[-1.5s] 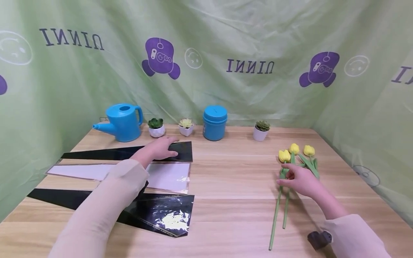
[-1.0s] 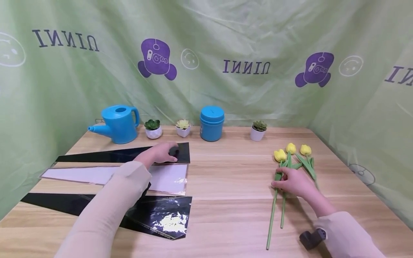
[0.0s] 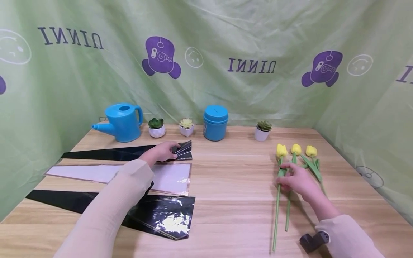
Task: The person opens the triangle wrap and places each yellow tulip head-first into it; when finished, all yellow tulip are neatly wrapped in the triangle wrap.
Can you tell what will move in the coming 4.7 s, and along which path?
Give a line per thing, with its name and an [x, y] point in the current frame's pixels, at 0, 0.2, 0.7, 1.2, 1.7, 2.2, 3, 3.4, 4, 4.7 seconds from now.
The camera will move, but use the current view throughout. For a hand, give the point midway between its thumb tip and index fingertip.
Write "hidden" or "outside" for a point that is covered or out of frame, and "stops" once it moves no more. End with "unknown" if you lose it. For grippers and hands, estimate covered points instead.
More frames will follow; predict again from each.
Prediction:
yellow tulip: [279, 190] [276, 184] [266, 158] [259, 148] [256, 142] [248, 140] [235, 139] [230, 140] [215, 147] [214, 151]
right hand: [280, 175] [278, 168] [277, 146] [273, 139] [268, 135] [259, 135] [248, 134] [241, 135] [228, 142] [231, 140]

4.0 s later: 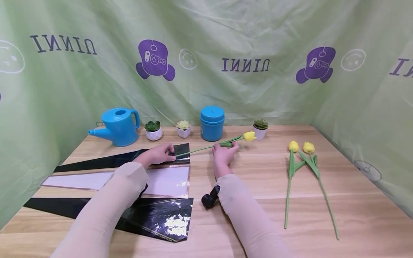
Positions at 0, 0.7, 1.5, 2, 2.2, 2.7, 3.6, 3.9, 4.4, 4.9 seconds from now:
yellow tulip: [212, 148] [211, 151] [211, 152] [212, 151] [211, 152] [213, 149] [201, 148] [197, 150] [190, 155] [190, 155]
black triangular flower wrap: [128, 159] [129, 158] [128, 159] [128, 158] [128, 158] [128, 158] [136, 154] [139, 154] stops
right hand: [225, 142] [228, 140] [224, 136] [220, 144] [219, 150] [222, 149] [208, 148] [203, 150] [196, 152] [203, 148]

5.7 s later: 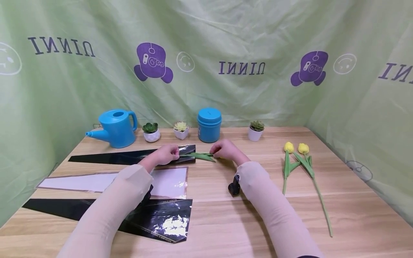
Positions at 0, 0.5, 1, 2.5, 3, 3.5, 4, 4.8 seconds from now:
yellow tulip: [187, 156] [182, 153] [176, 154] [175, 158] [172, 158] [171, 157] [166, 156] [161, 155]
right hand: [212, 155] [208, 152] [198, 152] [202, 154] [201, 152] [199, 151] stops

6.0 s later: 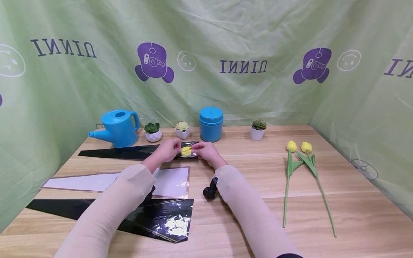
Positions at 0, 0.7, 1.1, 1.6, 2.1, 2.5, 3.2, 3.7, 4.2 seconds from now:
yellow tulip: [288, 179] [288, 179] [288, 179] [288, 179] [288, 179] [281, 180] [285, 179] [284, 177] [281, 170]
pale pink triangular flower wrap: [156, 182] [156, 182] [156, 182] [156, 182] [156, 182] [127, 181] stops
left hand: [179, 150] [177, 151] [175, 151] [170, 170] [165, 180] [161, 185] [161, 185] [161, 184] [165, 184]
right hand: [190, 150] [210, 147] [242, 145] [275, 160] [292, 180] [288, 185] [288, 185] [289, 185] [286, 178]

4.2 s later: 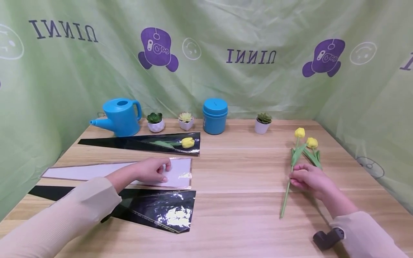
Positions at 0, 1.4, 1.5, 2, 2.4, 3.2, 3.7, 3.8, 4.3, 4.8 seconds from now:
yellow tulip: [292, 168] [262, 150] [259, 149] [242, 148] [232, 150] [214, 161] [212, 157] stops
right hand: [291, 175] [258, 154] [254, 153] [234, 152] [225, 153] [214, 162] [211, 154] [210, 153] stops

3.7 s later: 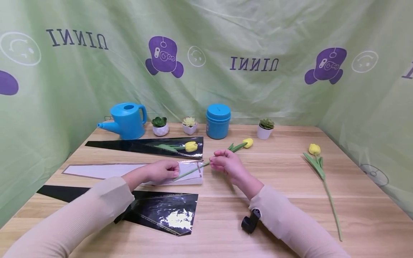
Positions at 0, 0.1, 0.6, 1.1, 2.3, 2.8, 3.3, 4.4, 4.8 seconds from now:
yellow tulip: [214, 161] [215, 161] [214, 161] [215, 160] [219, 165] [213, 168] [209, 169] [208, 172] [207, 172]
right hand: [213, 157] [213, 156] [213, 152] [214, 155] [214, 164] [208, 167] [204, 168] [222, 173] [223, 175]

